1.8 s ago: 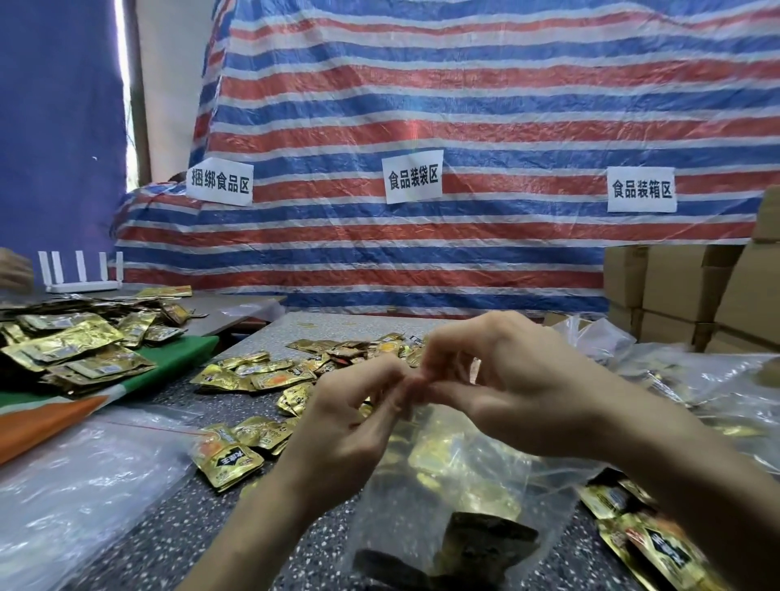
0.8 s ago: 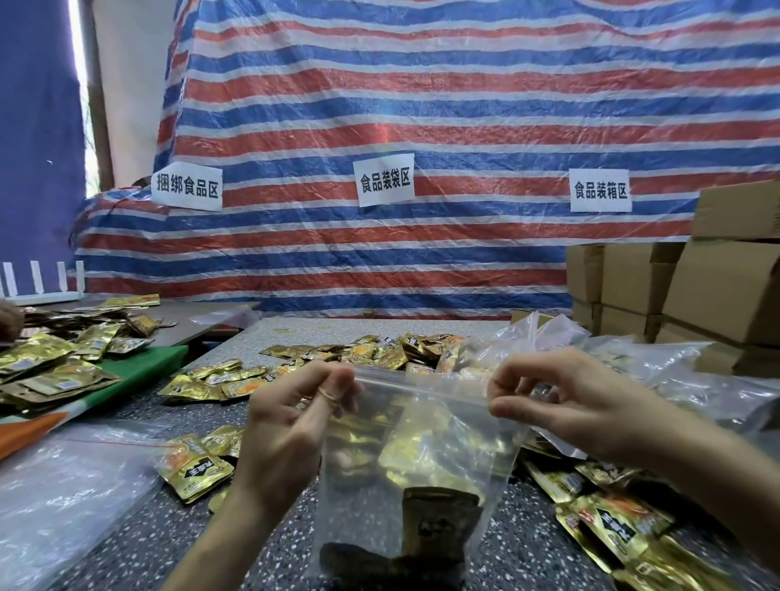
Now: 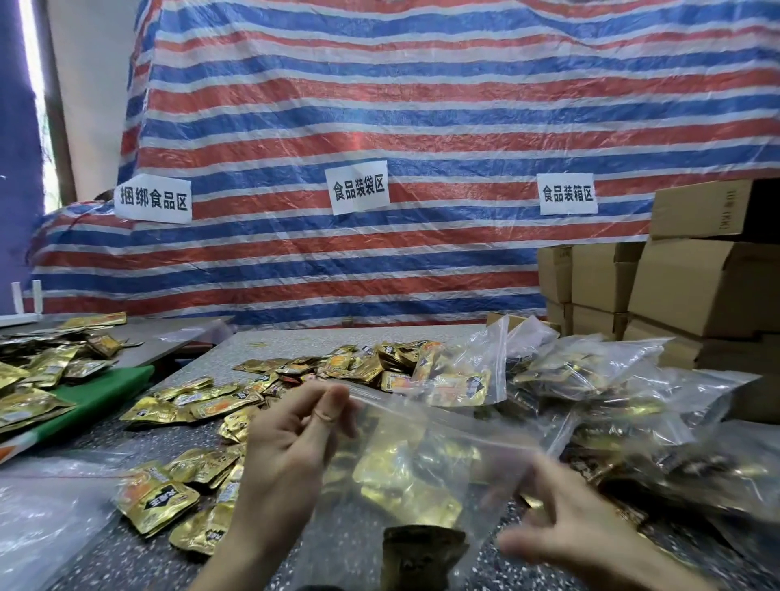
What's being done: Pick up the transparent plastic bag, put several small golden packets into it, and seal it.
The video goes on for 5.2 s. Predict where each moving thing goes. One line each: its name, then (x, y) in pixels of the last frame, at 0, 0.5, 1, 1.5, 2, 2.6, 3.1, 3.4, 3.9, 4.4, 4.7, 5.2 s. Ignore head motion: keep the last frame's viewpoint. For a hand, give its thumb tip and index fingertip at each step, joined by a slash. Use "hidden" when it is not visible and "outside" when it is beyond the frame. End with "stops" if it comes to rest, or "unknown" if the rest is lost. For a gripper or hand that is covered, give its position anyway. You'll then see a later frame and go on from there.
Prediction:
clear zip bag with golden packets: (408, 494) (453, 398) (579, 331) (529, 351) stops
clear zip bag: hidden hidden hidden hidden hidden (90, 477) (328, 469) (313, 515) (314, 539) (352, 526) (355, 515) (362, 515)
bundle of golden packets: (213, 518) (213, 518) (213, 518) (213, 518) (213, 518) (213, 518) (213, 518) (213, 518) (213, 518) (213, 518) (213, 518) (233, 497)
left hand: (340, 390)/(361, 418) (375, 370)/(382, 346) (395, 424)/(405, 393) (366, 427)/(379, 415) (125, 513)/(115, 492) (85, 486)/(78, 495) (347, 520)/(351, 509) (369, 566)/(364, 553) (361, 519)/(345, 547) (324, 498)/(310, 527) (282, 458)/(286, 492) (251, 524)/(220, 502)
right hand: (516, 571)/(486, 456) (450, 453)/(448, 445) (537, 337)/(570, 341) (412, 389)/(437, 423) (375, 462)/(381, 485) (373, 462)/(375, 483) (398, 425)/(386, 477) (367, 492)/(367, 512) (332, 540)/(371, 547) (421, 449)/(430, 472) (411, 463)/(432, 482) (410, 437)/(405, 449)

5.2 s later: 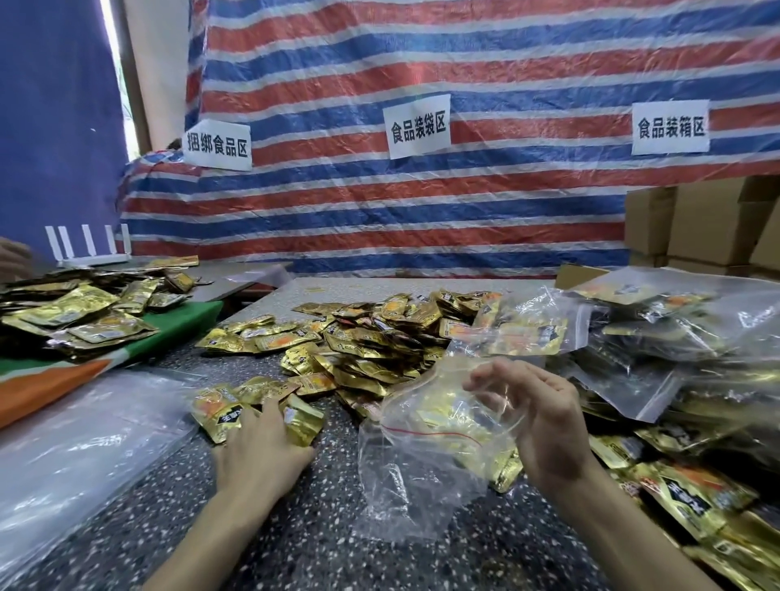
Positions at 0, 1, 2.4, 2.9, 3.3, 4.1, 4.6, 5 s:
clear zip bag: (427, 451) (437, 465) (434, 451) (433, 449) (436, 449) (432, 459) (465, 471) (446, 458)
bundle of golden packets: (296, 420) (427, 393) (437, 513) (436, 510) (444, 518) (439, 518) (502, 560) (460, 558)
bundle of golden packets: (218, 412) (218, 412) (215, 409) (223, 412) (259, 407) (398, 362) (454, 476) (443, 462)
left hand: (313, 448)/(284, 425) (461, 417)/(451, 305) (281, 430)/(263, 392) (275, 438)/(261, 418) (237, 377)/(225, 371) (388, 308)/(390, 303) (453, 374)/(423, 388) (383, 395)/(384, 404)
right hand: (482, 378)/(475, 390) (467, 374)/(470, 417) (486, 368)/(472, 379) (484, 370)/(472, 380) (493, 368)/(474, 377) (468, 384)/(444, 382) (483, 360)/(458, 360) (496, 355)/(452, 346)

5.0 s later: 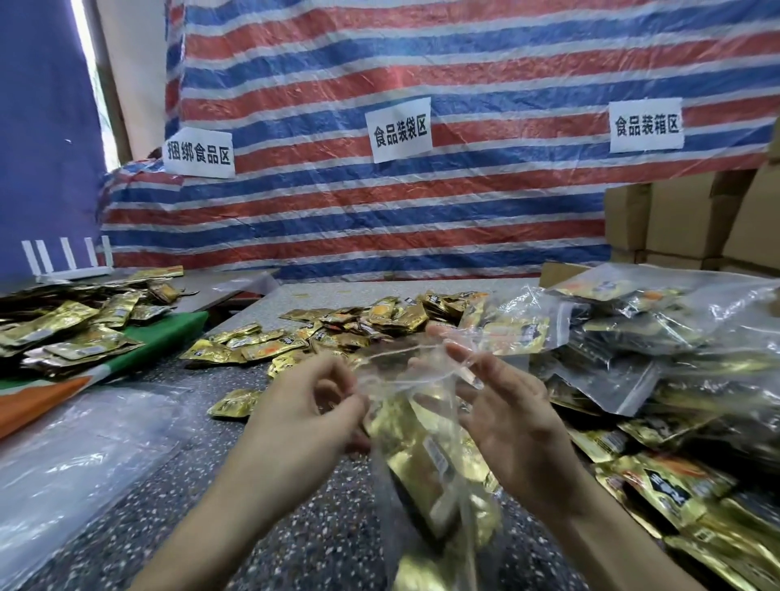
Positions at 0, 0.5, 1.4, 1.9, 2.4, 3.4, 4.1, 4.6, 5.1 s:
clear zip bag: (427, 463) (376, 440) (388, 436) (402, 437) (376, 452) (355, 465) (365, 465) (388, 457) (389, 459)
bundle of golden packets: (433, 567) (329, 502) (354, 521) (352, 535) (360, 554) (330, 574) (319, 563) (329, 552) (327, 550)
bundle of golden packets: (418, 469) (394, 478) (411, 481) (418, 483) (402, 492) (383, 513) (398, 513) (409, 511) (409, 507)
left hand: (364, 402)/(364, 411) (354, 345)/(357, 321) (297, 341)/(301, 324) (334, 351)/(328, 346) (345, 358)/(345, 355) (341, 337)/(345, 350) (329, 333)/(347, 354) (321, 330)/(332, 351) (302, 339)/(321, 351)
right hand: (472, 358)/(431, 351) (446, 386)/(441, 367) (519, 333)/(516, 299) (513, 329)/(502, 298) (350, 367)/(349, 354) (344, 355)/(354, 357) (371, 347)/(384, 358) (470, 353)/(480, 365) (515, 374)/(519, 381)

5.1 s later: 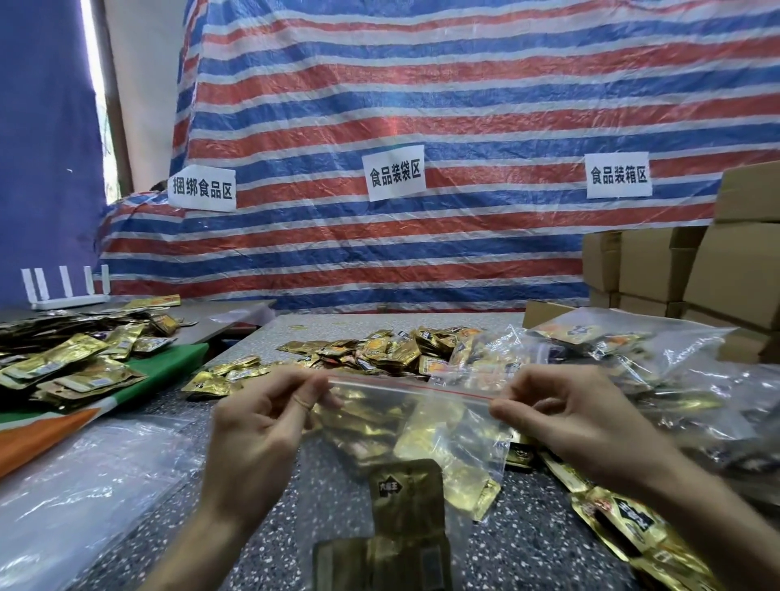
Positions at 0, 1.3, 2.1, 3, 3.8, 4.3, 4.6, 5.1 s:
clear zip bag: (396, 485) (481, 455) (497, 450) stops
clear zip bag: hidden hidden hidden (237, 397) (369, 469) (373, 493) (364, 506) (385, 480)
bundle of golden packets: (342, 565) (487, 501) hidden hidden hidden hidden hidden hidden
bundle of golden packets: (411, 526) (501, 457) (531, 474) stops
left hand: (319, 381)/(335, 392) (368, 431)/(376, 406) (188, 471)/(179, 441) (265, 382)/(263, 389) (424, 495)/(430, 488) (389, 473)/(397, 508) (410, 478)/(400, 515) (340, 438)/(358, 469)
right hand: (496, 414)/(501, 419) (490, 460)/(526, 457) (417, 447)/(417, 437) (415, 435)/(416, 428) (420, 438)/(436, 465) (409, 478)/(420, 491) (399, 507)/(426, 510) (443, 438)/(463, 444)

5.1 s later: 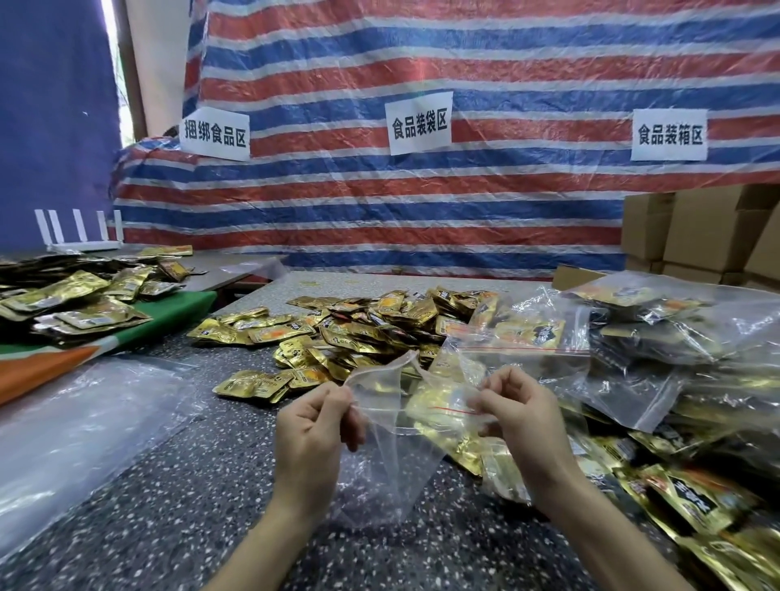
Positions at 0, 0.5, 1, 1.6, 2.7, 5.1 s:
clear zip bag: (396, 439) (382, 431) (383, 418) (401, 403) (439, 452) (430, 401)
bundle of golden packets: hidden hidden hidden hidden (415, 366) (446, 443)
left hand: (348, 389)/(366, 424) (369, 385)/(381, 417) (317, 366)/(332, 397) (348, 332)/(334, 355) (402, 322)/(397, 348) (374, 286)/(374, 297)
right hand: (464, 399)/(487, 406) (413, 445)/(407, 380) (452, 401)/(447, 392) (439, 404)/(442, 394) (449, 393)/(448, 380) (475, 376)/(466, 360)

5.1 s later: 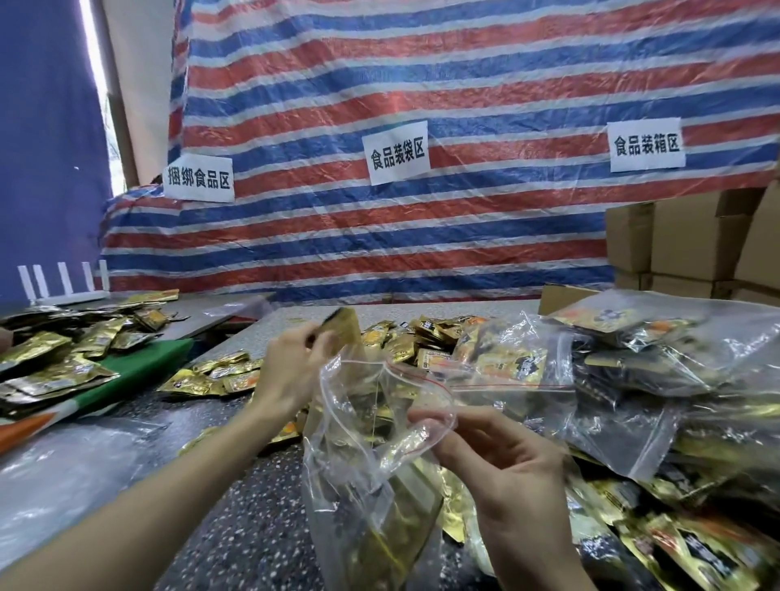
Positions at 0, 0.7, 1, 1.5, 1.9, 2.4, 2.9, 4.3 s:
clear zip bag: (375, 475) (365, 500) (357, 521) (363, 546) (340, 534) (313, 511) (401, 468) (423, 456)
bundle of golden packets: (394, 530) (386, 562) (387, 569) outside outside outside (339, 522) (442, 534)
bundle of golden packets: (339, 335) (250, 273) (338, 341) (360, 546) (358, 559) outside (413, 532) hidden
left hand: (334, 328)/(337, 340) (157, 164)/(201, 213) (306, 262)/(299, 299) (365, 432)/(352, 446) (297, 460)/(293, 468) (265, 428)/(279, 419) (333, 392)/(340, 379) (385, 440)/(365, 466)
right hand: (426, 440)/(419, 417) (413, 450)/(412, 423) (408, 456)/(409, 433) (398, 491)/(437, 478) (387, 502)/(419, 478) (422, 440)/(420, 409) (494, 394)/(493, 354) (449, 306)/(447, 318)

